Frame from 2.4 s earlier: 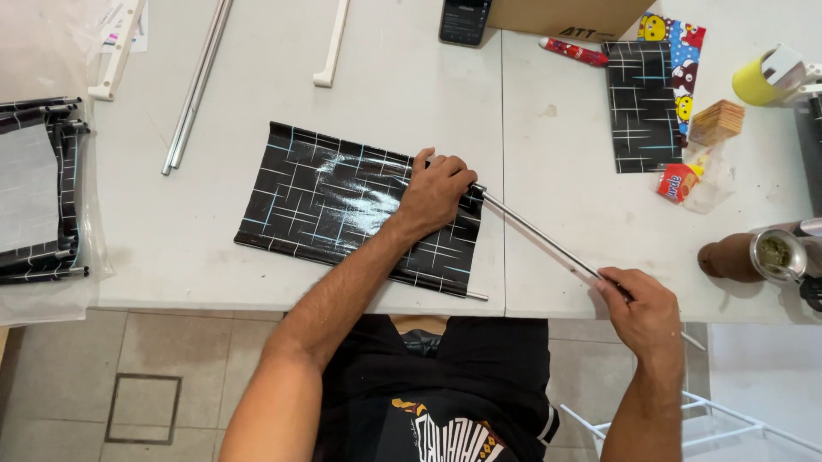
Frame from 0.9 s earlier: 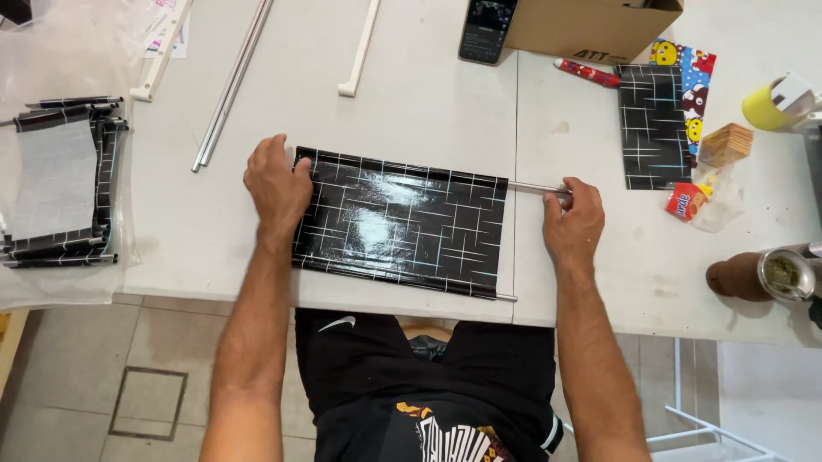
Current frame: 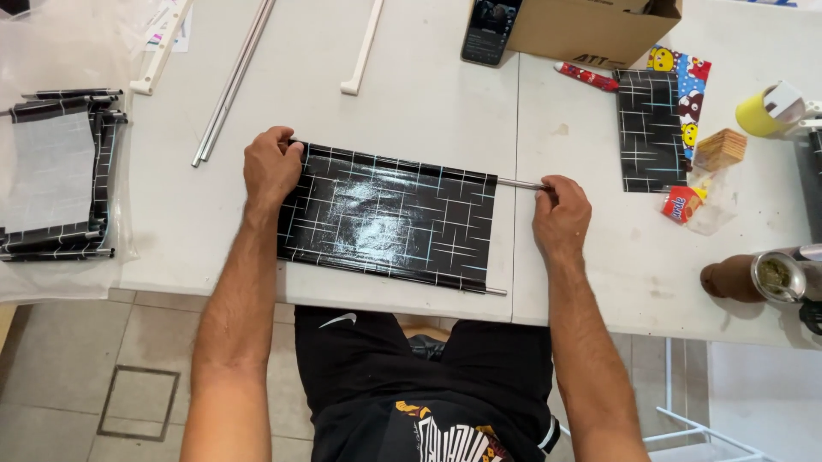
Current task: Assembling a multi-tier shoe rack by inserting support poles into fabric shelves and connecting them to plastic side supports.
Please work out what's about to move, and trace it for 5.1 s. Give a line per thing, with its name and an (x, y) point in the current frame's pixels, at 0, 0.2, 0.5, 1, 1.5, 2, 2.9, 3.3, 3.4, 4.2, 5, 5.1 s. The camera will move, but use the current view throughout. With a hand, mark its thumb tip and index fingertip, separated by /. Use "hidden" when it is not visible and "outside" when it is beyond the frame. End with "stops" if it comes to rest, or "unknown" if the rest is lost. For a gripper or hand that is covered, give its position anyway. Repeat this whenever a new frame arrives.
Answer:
silver metal pole: (424, 168) (418, 164) (408, 163) (405, 163) (403, 161) stops
white plastic side support: (366, 42) (366, 42) (366, 42) (366, 42) (366, 42) (367, 50) (473, 286) (477, 288) (477, 290) (455, 340) (542, 246) (536, 242)
left hand: (300, 149)/(290, 135) (300, 148)/(294, 137) (302, 151)/(298, 138) (307, 157)/(300, 142) (337, 123)/(335, 106) (340, 86)/(345, 87) (415, 288)/(417, 284) (424, 300)/(420, 290) (423, 300)/(421, 290) (451, 343)/(445, 331) (478, 176)/(478, 171) (478, 177)/(476, 174)
right hand: (544, 194)/(543, 184) (534, 195)/(536, 177) (521, 202)/(525, 174) (519, 203)/(525, 172) (520, 200)/(529, 167) (526, 199)/(538, 171) (539, 286)/(546, 264) (541, 287)/(549, 268) (542, 287)/(549, 271) (467, 356)/(462, 349) (547, 189)/(545, 166) (540, 186)/(538, 167)

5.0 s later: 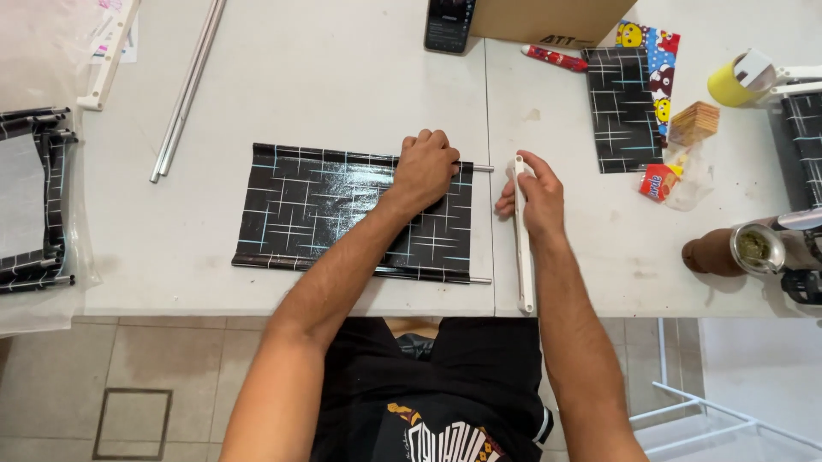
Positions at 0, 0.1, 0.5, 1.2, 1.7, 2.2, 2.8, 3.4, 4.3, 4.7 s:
silver metal pole: (372, 159) (371, 160) (373, 154) (372, 154) (369, 153) (367, 157) (354, 178) (366, 161) (357, 160) (357, 161)
white plastic side support: (523, 235) (516, 231) (507, 224) (502, 226) (497, 221) (496, 222) (490, 207) (498, 207) stops
left hand: (455, 167)/(454, 162) (455, 168)/(452, 166) (462, 157)/(457, 163) (467, 154)/(465, 166) (463, 162)/(468, 149) (486, 274)/(479, 275) (496, 274)/(488, 267) (497, 272)/(487, 272) (492, 270)/(481, 270) (475, 271)/(477, 270)
right hand: (523, 176)/(521, 152) (517, 174)/(514, 154) (506, 167)/(500, 146) (504, 169)/(504, 151) (504, 169)/(514, 148) (494, 267)/(504, 248) (511, 245)/(515, 231) (510, 255)/(511, 237) (504, 253)/(512, 227) (495, 259)/(511, 235)

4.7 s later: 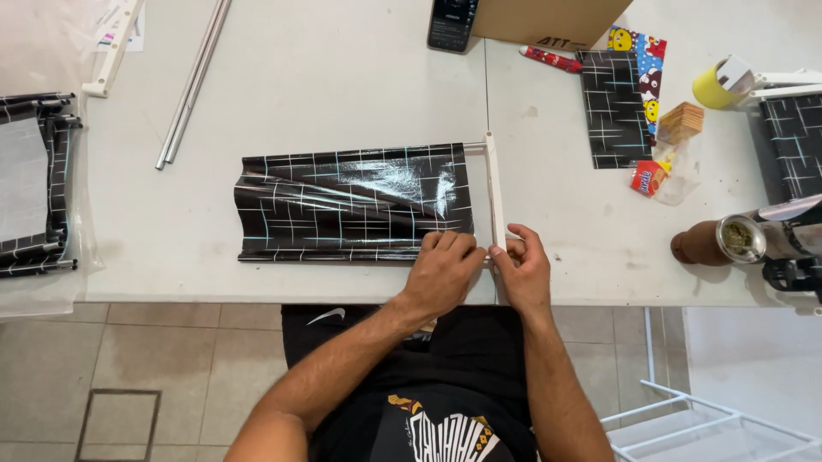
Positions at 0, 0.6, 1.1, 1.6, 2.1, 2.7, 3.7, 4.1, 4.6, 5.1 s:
black patterned fabric shelf: (355, 205) (365, 190) (358, 104) (448, 107) (438, 106) (491, 114) (413, 195) stops
silver metal pole: (362, 154) (392, 139) (417, 67) (564, 142) (576, 111) (413, 55) (419, 146) stops
silver metal pole: (363, 257) (353, 232) (309, 128) (304, 94) (320, 107) (524, 174) (412, 249) stops
white plastic side support: (496, 203) (497, 223) (425, 252) (407, 210) (405, 210) (348, 254) (288, 187) stops
white plastic side support: (116, 45) (116, 45) (116, 45) (116, 45) (116, 45) (116, 45) (94, 50) (142, 41) (412, 194) (577, 242)
left hand: (476, 259)/(478, 258) (406, 250)/(407, 243) (369, 248)/(369, 237) (342, 197)/(341, 203) (347, 197)/(344, 199) (332, 144)/(334, 127) (122, 99)/(103, 88) (144, 98)/(121, 102) (372, 275)/(369, 278) (409, 214)/(410, 194)
right hand: (494, 249)/(509, 227) (479, 277)/(498, 239) (489, 235)/(509, 209) (471, 193)/(468, 186) (468, 187)/(465, 182) (442, 250)/(445, 235) (459, 284)/(463, 285) (458, 282)/(460, 285) (464, 277)/(460, 263) (564, 259)/(557, 247)

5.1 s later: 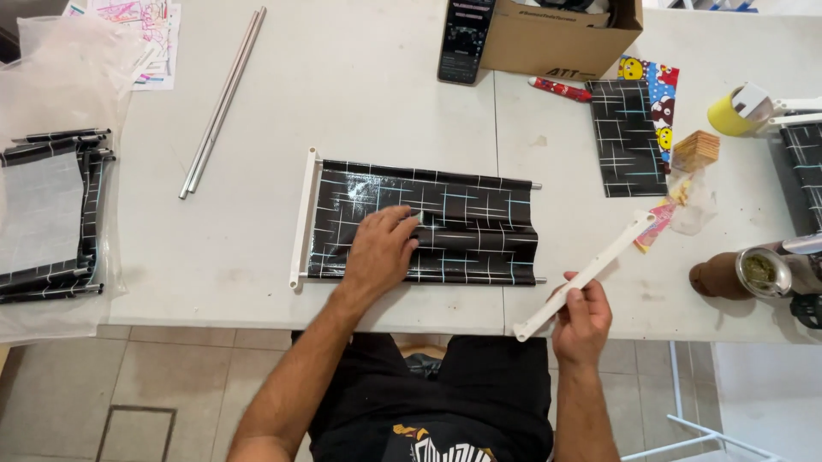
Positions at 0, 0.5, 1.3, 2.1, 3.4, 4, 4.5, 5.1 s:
black patterned fabric shelf: (424, 226) (425, 226) (428, 222) (411, 235) (404, 228) (407, 223) (394, 218) (394, 213)
silver metal pole: (429, 176) (429, 176) (435, 172) (429, 181) (421, 176) (419, 170) (410, 170) (406, 165)
silver metal pole: (424, 278) (424, 278) (424, 278) (424, 278) (424, 278) (404, 279) (387, 276) (388, 272)
white plastic side support: (303, 218) (303, 218) (303, 218) (303, 218) (303, 218) (303, 218) (278, 200) (276, 201)
white plastic side support: (584, 276) (585, 284) (600, 296) (578, 274) (558, 257) (541, 252) (519, 257) (523, 240)
left hand: (417, 242)/(418, 222) (433, 233)/(414, 202) (488, 218)/(488, 188) (521, 190)/(514, 193) (515, 191)/(513, 199) (522, 292)/(514, 289) (508, 294)/(504, 289) (520, 289)/(512, 282)
right hand: (575, 289)/(567, 277) (577, 295)/(573, 278) (599, 291)/(582, 281) (568, 238)/(576, 203) (546, 224)/(551, 190) (528, 231)/(543, 202) (520, 292)/(527, 272) (531, 270)/(536, 262)

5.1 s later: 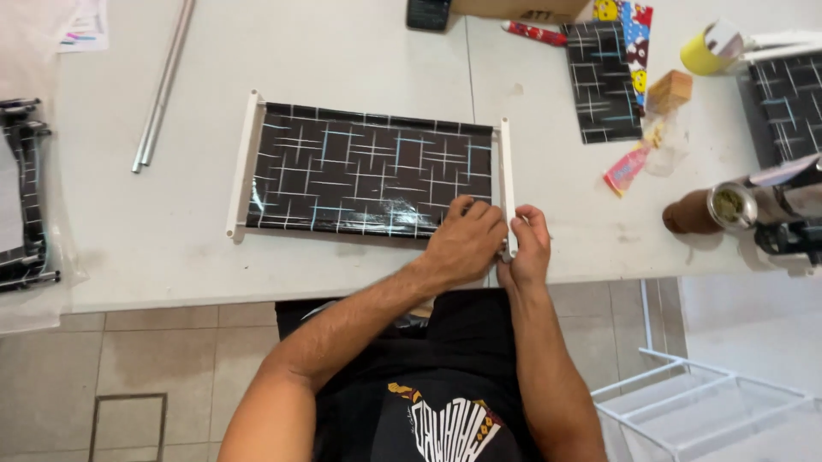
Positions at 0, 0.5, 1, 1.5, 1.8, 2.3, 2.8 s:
black patterned fabric shelf: (372, 173) (371, 173) (369, 172) (370, 172) (372, 172) (376, 162) (391, 167)
silver metal pole: (380, 121) (377, 119) (375, 119) (375, 119) (377, 118) (384, 110) (396, 112)
silver metal pole: (371, 232) (376, 224) (374, 222) (374, 223) (377, 224) (375, 212) (386, 220)
white plastic side support: (243, 166) (248, 162) (247, 160) (246, 161) (248, 162) (254, 143) (260, 138)
left hand: (506, 240)/(497, 235) (498, 235)/(494, 234) (507, 255)/(495, 231) (506, 254)/(496, 232) (505, 252)/(497, 233) (499, 228)/(492, 233) (255, 183)/(231, 166)
right hand: (515, 222)/(519, 213) (512, 217)/(522, 218) (511, 216)/(524, 217) (512, 216)/(525, 219) (512, 216)/(526, 218) (507, 216)/(518, 217) (511, 223)/(530, 198)

